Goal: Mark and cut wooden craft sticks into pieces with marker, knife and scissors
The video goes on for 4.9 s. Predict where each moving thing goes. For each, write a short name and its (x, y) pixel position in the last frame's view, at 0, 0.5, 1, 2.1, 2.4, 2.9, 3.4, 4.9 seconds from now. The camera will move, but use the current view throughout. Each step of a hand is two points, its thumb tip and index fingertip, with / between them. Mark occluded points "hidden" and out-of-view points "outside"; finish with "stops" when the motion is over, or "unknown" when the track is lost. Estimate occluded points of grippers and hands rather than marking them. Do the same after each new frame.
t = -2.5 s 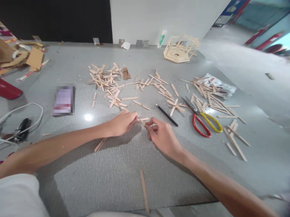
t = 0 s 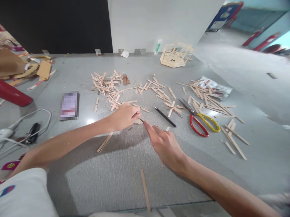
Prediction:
left hand: (139, 114)/(131, 119) (139, 114)/(132, 119) (138, 114)/(130, 120) (134, 123)/(127, 127) (135, 124)/(128, 128) (136, 124)/(128, 129) (136, 117)/(129, 122) (136, 112)/(129, 120)
right hand: (158, 135)/(143, 123) (154, 134)/(140, 123) (157, 139)/(144, 126) (154, 131)/(145, 126) (153, 130)/(146, 127) (151, 130)/(145, 127) (153, 127)/(144, 117) (147, 129)/(139, 122)

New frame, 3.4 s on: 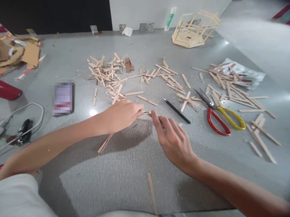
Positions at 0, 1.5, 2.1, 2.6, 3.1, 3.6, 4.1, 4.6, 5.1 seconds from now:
wooden craft stick: (146, 113) (142, 117) (144, 114) (158, 108) (159, 110) (157, 105) (164, 111) (163, 115) (152, 115)
gold and black utility knife: (159, 122) (152, 123) (160, 120) (169, 140) (172, 139) (183, 128) (171, 132) (170, 135) (157, 125)
left hand: (142, 112)/(133, 119) (142, 107)/(134, 117) (148, 113)/(137, 120) (147, 114)/(143, 124) (145, 115)/(142, 125) (147, 110)/(143, 121) (152, 117)/(148, 128) (151, 120)/(146, 129) (146, 117)/(138, 125)
right hand: (163, 125)/(151, 113) (155, 126)/(145, 117) (158, 119)/(151, 116) (156, 126)/(155, 135) (160, 124)/(160, 137) (178, 114)/(175, 127) (167, 129)/(157, 133) (165, 127)/(158, 137) (158, 126)/(154, 132)

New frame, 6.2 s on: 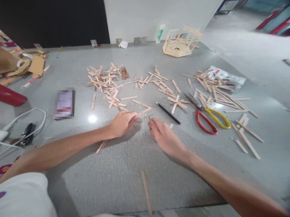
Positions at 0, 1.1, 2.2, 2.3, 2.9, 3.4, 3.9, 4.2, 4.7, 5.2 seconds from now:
wooden craft stick: (143, 113) (145, 114) (145, 116) (145, 115) (138, 116) (142, 114) (143, 115) (143, 115) (141, 105) (157, 117)
gold and black utility knife: (152, 124) (149, 124) (149, 124) (149, 123) (148, 120) (147, 119) (147, 120) (147, 119) (156, 117) (173, 153)
left hand: (138, 116)/(131, 125) (139, 118)/(135, 125) (138, 119)/(136, 125) (139, 119)/(138, 124) (143, 110)/(139, 116) (148, 110)/(143, 116) (150, 112)/(143, 119) (150, 112)/(143, 119) (135, 101)/(138, 101) (147, 116)/(137, 135)
right hand: (149, 122)/(153, 131) (148, 123)/(150, 131) (147, 123)/(148, 132) (148, 122)/(149, 131) (156, 125)/(146, 120) (150, 123)/(143, 113) (153, 128)/(142, 115) (153, 128)/(142, 116) (152, 116)/(146, 114) (158, 128)/(143, 127)

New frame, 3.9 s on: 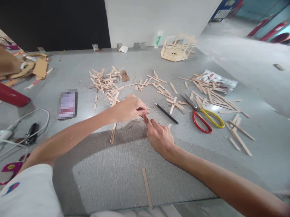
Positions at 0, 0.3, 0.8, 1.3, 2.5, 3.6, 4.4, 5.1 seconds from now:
wooden craft stick: (143, 115) (143, 115) (141, 105) (156, 116) (150, 102) (156, 131) (139, 128) (139, 127)
gold and black utility knife: (146, 120) (146, 120) (156, 117) (171, 148) (177, 132) (175, 122) (152, 133) (153, 133)
left hand: (149, 112)/(143, 119) (149, 112)/(143, 119) (135, 101)/(138, 102) (147, 115)/(138, 133) (139, 99)/(129, 116) (147, 130)/(144, 137) (138, 126)/(132, 131) (137, 126)/(132, 131)
right hand: (152, 127)/(141, 116) (152, 128)/(141, 116) (152, 116)/(146, 114) (158, 125)/(144, 125) (175, 119)/(162, 120) (167, 123)/(163, 129) (155, 131)/(147, 131) (151, 131)/(146, 130)

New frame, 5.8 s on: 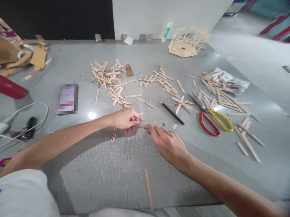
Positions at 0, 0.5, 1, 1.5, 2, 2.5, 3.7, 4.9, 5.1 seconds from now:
wooden craft stick: (143, 126) (143, 127) (143, 126) (143, 126) (142, 126) (142, 126) (173, 129) (175, 127) (175, 126)
gold and black utility knife: (155, 132) (157, 132) (157, 132) (156, 132) (157, 133) (157, 132) (205, 127) (196, 136) (198, 137)
left hand: (142, 125)/(135, 130) (140, 125)/(135, 129) (141, 125)/(135, 129) (141, 125)/(135, 129) (141, 125)/(135, 130) (142, 125)/(135, 129) (170, 134)/(168, 136) (180, 145)/(158, 143) (175, 144)/(157, 142)
right hand: (157, 131)/(149, 129) (157, 130)/(149, 128) (156, 129)/(150, 128) (157, 129)/(150, 129) (155, 130)/(150, 129) (155, 129)/(150, 130) (187, 127)/(185, 124) (180, 131)/(185, 128) (178, 132)/(182, 130)

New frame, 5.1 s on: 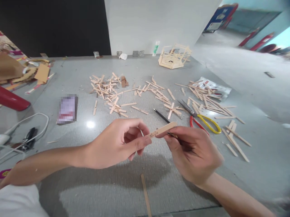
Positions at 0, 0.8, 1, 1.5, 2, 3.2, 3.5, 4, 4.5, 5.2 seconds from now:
wooden craft stick: (161, 130) (139, 128) (138, 128) (137, 129) (137, 129) (138, 129) (137, 129) (136, 129) (136, 128) (138, 120)
gold and black utility knife: (179, 139) (152, 131) (150, 132) (148, 133) (147, 133) (153, 135) (153, 135) (153, 134) (153, 134) (154, 126)
left hand: (160, 145)/(146, 144) (135, 128)/(131, 134) (135, 129)/(130, 134) (134, 128)/(129, 135) (135, 128)/(128, 134) (134, 130)/(128, 135) (134, 130)/(128, 135) (132, 128)/(127, 135) (132, 128)/(126, 134) (132, 123)/(129, 129)
right hand: (165, 136)/(167, 133) (153, 129)/(146, 128) (148, 129)/(146, 129) (151, 130)/(142, 127) (150, 130)/(142, 128) (148, 131)/(148, 139) (149, 131)/(148, 138) (150, 131)/(148, 138) (151, 133)/(148, 137) (147, 127)/(151, 127)

